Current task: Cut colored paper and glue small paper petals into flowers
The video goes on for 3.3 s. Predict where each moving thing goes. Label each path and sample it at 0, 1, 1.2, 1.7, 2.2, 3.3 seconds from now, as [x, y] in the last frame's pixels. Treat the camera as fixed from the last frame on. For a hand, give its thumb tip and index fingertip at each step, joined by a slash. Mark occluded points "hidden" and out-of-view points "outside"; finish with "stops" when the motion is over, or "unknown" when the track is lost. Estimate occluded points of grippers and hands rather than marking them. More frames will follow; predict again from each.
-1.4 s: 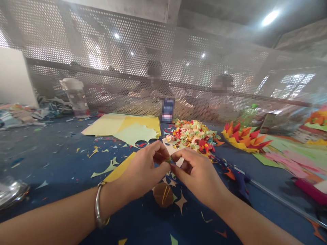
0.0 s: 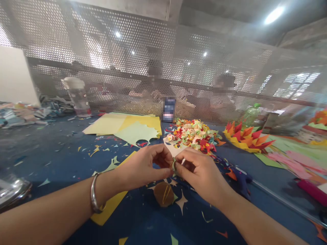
left hand: [171, 173]/[171, 165] [172, 164]/[169, 164] [171, 167]/[170, 167] [168, 164]/[170, 164] [167, 166]/[171, 167] [167, 168]/[170, 170]

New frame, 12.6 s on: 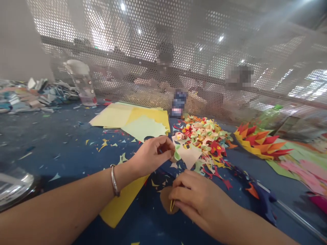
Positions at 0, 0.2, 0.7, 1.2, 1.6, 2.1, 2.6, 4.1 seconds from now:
small light green paper flower: [177, 153] [177, 153] [180, 155] [183, 159] [172, 158] [173, 155] [175, 151] [175, 151]
thin yellow paper strip: [172, 204] [170, 204] [172, 198] [172, 198] [172, 198] [176, 199] [175, 199] [183, 158]
thin blue quilling tool: hidden hidden hidden hidden hidden [189, 176] [192, 174] [195, 163]
left hand: [173, 153]/[174, 154] [172, 153]/[173, 153] [174, 156]/[175, 156] [175, 159]/[177, 160] [164, 155]/[164, 158] [171, 189]/[172, 196] [167, 198]/[168, 202] [186, 162]/[184, 164]
right hand: [181, 200]/[173, 207] [176, 197]/[174, 207] [194, 179]/[194, 184] [197, 169]/[197, 175] [189, 194]/[188, 198] [197, 178]/[199, 184] [202, 178]/[204, 183] [203, 175]/[201, 181]

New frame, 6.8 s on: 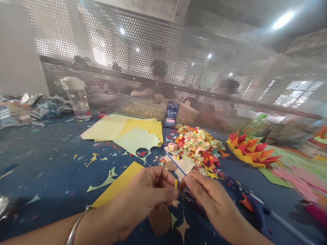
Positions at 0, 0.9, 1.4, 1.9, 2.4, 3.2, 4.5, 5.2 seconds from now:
thin yellow paper strip: [176, 184] [175, 195] [171, 201] [173, 201] [180, 195] [175, 200] [175, 196] [170, 176]
thin blue quilling tool: [179, 167] [180, 184] [179, 190] [180, 192] [182, 190] [179, 196] [177, 194] [183, 182]
left hand: [180, 193]/[175, 187] [180, 177]/[177, 198] [181, 182]/[173, 205] [181, 191]/[178, 202] [182, 198]/[182, 195] [181, 193]/[179, 188] [177, 198]/[177, 191] [173, 182]/[170, 172]
right hand: [186, 180]/[192, 196] [182, 189]/[184, 205] [181, 197]/[184, 211] [180, 197]/[180, 210] [186, 195]/[184, 207] [184, 199]/[185, 210] [183, 197]/[184, 205] [190, 187]/[192, 198]

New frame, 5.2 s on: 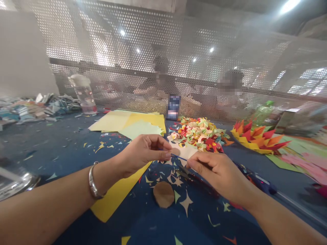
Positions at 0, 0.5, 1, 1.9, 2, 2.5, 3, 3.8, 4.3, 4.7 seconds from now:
thin yellow paper strip: [171, 154] [172, 155] [164, 145] hidden hidden hidden hidden [181, 156] [184, 158] [184, 158]
thin blue quilling tool: [184, 159] [184, 161] [183, 155] [186, 153] [186, 152] [189, 154] [186, 160] hidden hidden hidden
left hand: [173, 157]/[170, 150] [174, 159]/[173, 151] [165, 143]/[163, 138] [169, 153]/[170, 134] [174, 153]/[169, 130] [174, 159]/[182, 158] [175, 157]/[180, 156] [180, 155]/[176, 149] [170, 146]/[170, 145] [159, 159]/[162, 152]
right hand: [190, 162]/[193, 174] [189, 162]/[196, 175] [192, 158]/[193, 169] [194, 156]/[201, 168] [194, 155]/[203, 169] [197, 156]/[206, 168] [194, 163]/[200, 172] [189, 160]/[185, 159] [190, 159]/[185, 161] [190, 159]/[187, 161]

